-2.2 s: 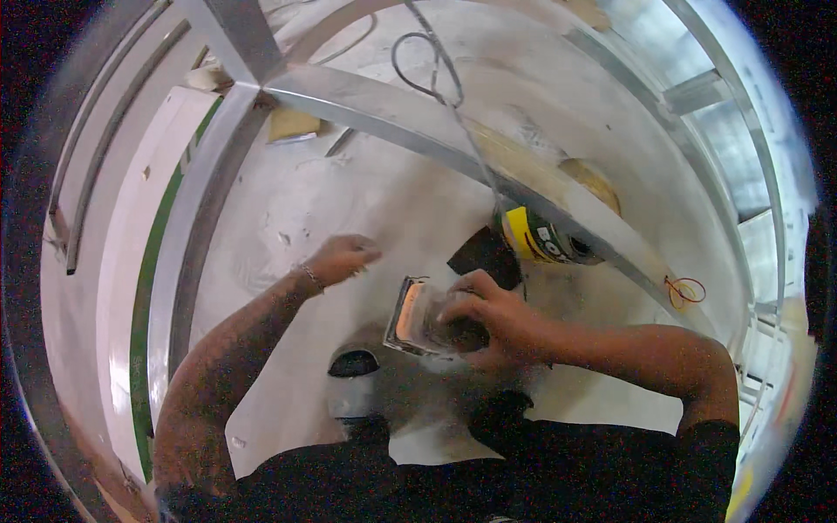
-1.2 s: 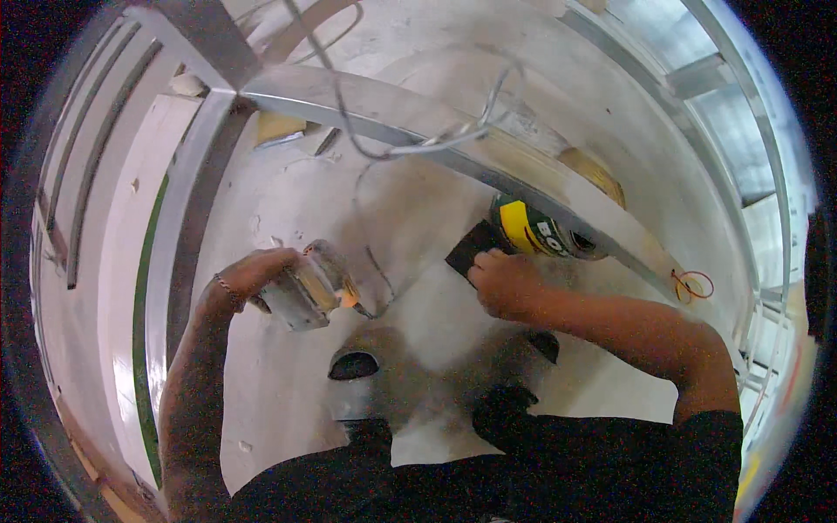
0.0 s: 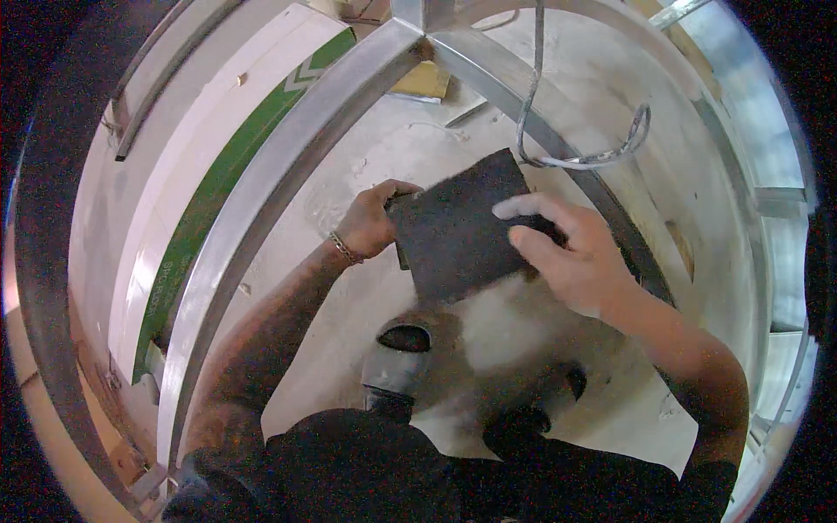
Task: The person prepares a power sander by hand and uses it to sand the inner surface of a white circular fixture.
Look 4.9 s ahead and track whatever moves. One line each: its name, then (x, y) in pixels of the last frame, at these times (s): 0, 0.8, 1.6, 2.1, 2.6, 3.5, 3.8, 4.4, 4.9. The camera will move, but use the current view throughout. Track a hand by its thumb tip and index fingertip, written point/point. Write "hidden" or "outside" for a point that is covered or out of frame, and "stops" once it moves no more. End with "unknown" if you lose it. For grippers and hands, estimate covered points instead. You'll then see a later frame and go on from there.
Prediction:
orange and grey corded power sander: (399, 233) (430, 237) (441, 221) (445, 224) (445, 228) (453, 227) (430, 237) stops
black sandpaper sheet with yellow printed back: (468, 228) (403, 159) (429, 135) (428, 142) (426, 144) (438, 144) (414, 155) stops
left hand: (423, 227)/(415, 192) (414, 203)/(407, 190) (408, 183)/(403, 177) (403, 186)/(403, 189) (404, 189)/(405, 195) (402, 190)/(411, 193) (389, 206)/(394, 205) stops
right hand: (520, 238)/(510, 207) (433, 169)/(424, 105) (462, 167)/(467, 144) (468, 172)/(471, 164) (468, 174)/(470, 163) (485, 172)/(486, 164) (461, 190)/(468, 189) (473, 193)/(474, 187) (480, 196)/(471, 184)

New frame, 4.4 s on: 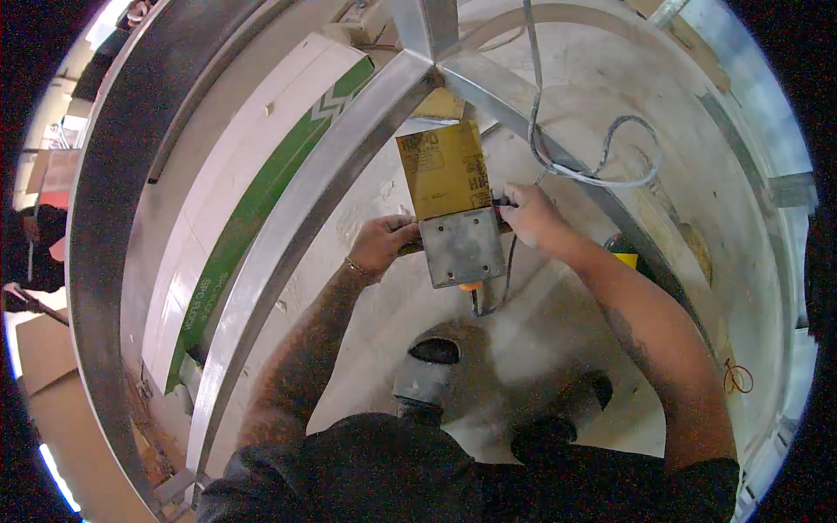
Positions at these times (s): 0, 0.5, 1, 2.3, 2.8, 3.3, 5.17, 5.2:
orange and grey corded power sander: (463, 250) (460, 251) (462, 251) (475, 251) (468, 253) (463, 263) (478, 261) (479, 261)
black sandpaper sheet with yellow printed back: (445, 169) (442, 171) (445, 173) (459, 177) (452, 176) (444, 184) (463, 182) (464, 181)
left hand: (418, 220)/(424, 223) (417, 222)/(423, 227) (417, 219)/(424, 224) (441, 233)/(430, 215) (422, 234)/(422, 227) (416, 238)/(422, 237) (453, 256)/(430, 233) (452, 255)/(430, 233)
right hand: (497, 208)/(497, 202) (503, 211)/(494, 200) (502, 210)/(492, 205) (493, 236)/(510, 187) (490, 234)/(501, 193) (501, 222)/(496, 216) (501, 257)/(512, 217) (500, 256)/(513, 217)

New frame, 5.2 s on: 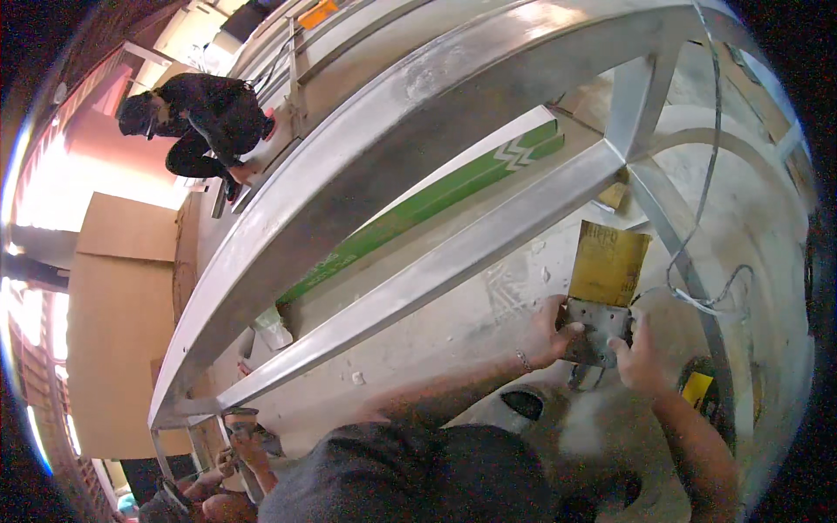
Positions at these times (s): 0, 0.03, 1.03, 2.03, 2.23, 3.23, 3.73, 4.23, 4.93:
orange and grey corded power sander: (595, 335) (596, 334) (600, 360) (591, 363) (581, 328) (572, 310) (580, 293) (571, 321) (576, 322)
black sandpaper sheet with yellow printed back: (608, 264) (609, 264) (658, 367) (582, 394) (589, 351) (570, 331) (574, 321) (566, 343) (573, 345)
left hand: (579, 323)/(566, 296) (579, 322)/(566, 296) (578, 377)/(596, 282) (550, 361)/(606, 357) (553, 346)/(565, 301) (546, 311)/(541, 304) (546, 308)/(547, 295) (540, 342)/(548, 332) (542, 347)/(563, 337)
right hand: (613, 338)/(633, 308) (613, 337)/(633, 308) (639, 328)/(638, 308) (613, 392)/(609, 373) (608, 357)/(615, 341) (591, 313)/(601, 315) (599, 312)/(610, 308) (587, 355)/(596, 348) (593, 359)/(585, 348)

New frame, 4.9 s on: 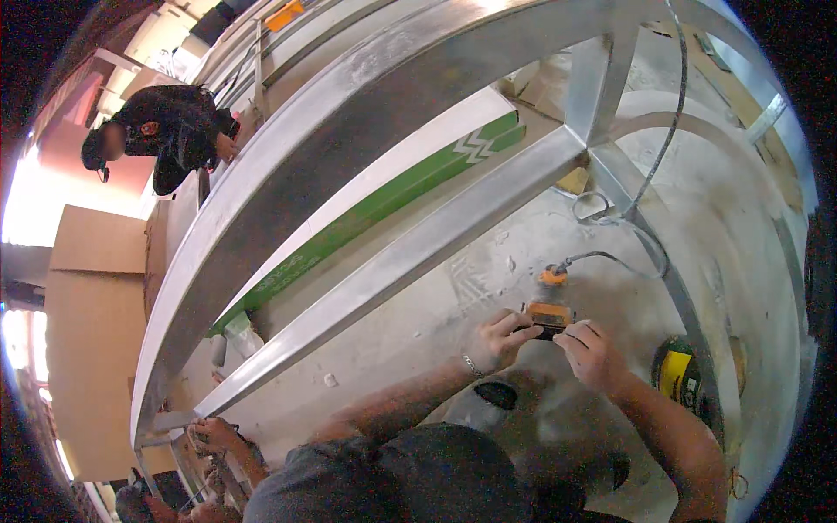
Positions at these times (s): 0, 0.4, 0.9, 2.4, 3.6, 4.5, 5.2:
left hand: (516, 337)/(537, 327) (521, 344)/(541, 325) (526, 344)/(538, 326) (531, 347)/(545, 329) (514, 342)/(536, 327) stops

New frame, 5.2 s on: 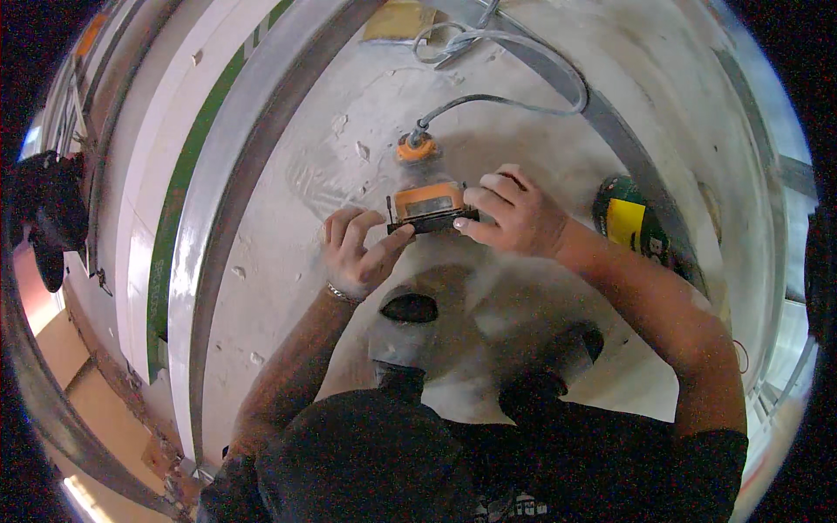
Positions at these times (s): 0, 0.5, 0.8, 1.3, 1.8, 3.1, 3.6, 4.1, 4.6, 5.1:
orange and grey corded power sander: (426, 195) (426, 195) (427, 195) (425, 188) (427, 180) hidden hidden (669, 38) outside outside
black sandpaper sheet with yellow printed back: (433, 224) (432, 223) (432, 221) (423, 219) (434, 211) hidden hidden (644, 5) outside outside
left hand: (401, 234)/(407, 223) (403, 235)/(409, 226) (401, 232)/(410, 222) (397, 231)/(406, 216) (425, 213)/(422, 165) unknown
right hand: (477, 226)/(465, 217) (468, 229)/(465, 200) (472, 224)/(468, 200) (465, 221)/(463, 214) (460, 227)/(445, 185) (687, 122)/(726, 66) unknown

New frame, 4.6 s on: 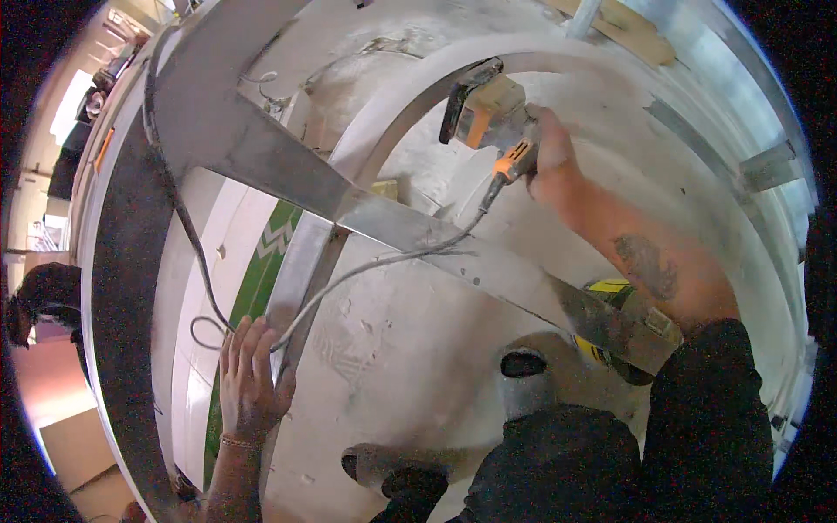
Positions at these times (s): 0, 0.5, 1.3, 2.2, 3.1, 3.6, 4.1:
orange and grey corded power sander: (492, 118) (466, 127) (513, 103) (544, 100) (601, 91) (583, 98) (581, 94)
black sandpaper sheet with yellow printed back: (462, 92) (438, 96) (499, 63) (538, 61) (605, 54) (585, 68) hidden
left hand: (284, 364)/(267, 327) (289, 354)/(271, 311) (293, 351)/(274, 306) (312, 305)/(302, 250) (322, 308)/(327, 274) (592, 152)/(561, 146) (469, 283)/(467, 286)
right hand: (533, 104)/(516, 108) (502, 115)/(486, 119) (537, 102)/(527, 102) (572, 99)/(564, 98) (625, 91)/(615, 85) (588, 100)/(580, 87) (602, 112)/(586, 101)

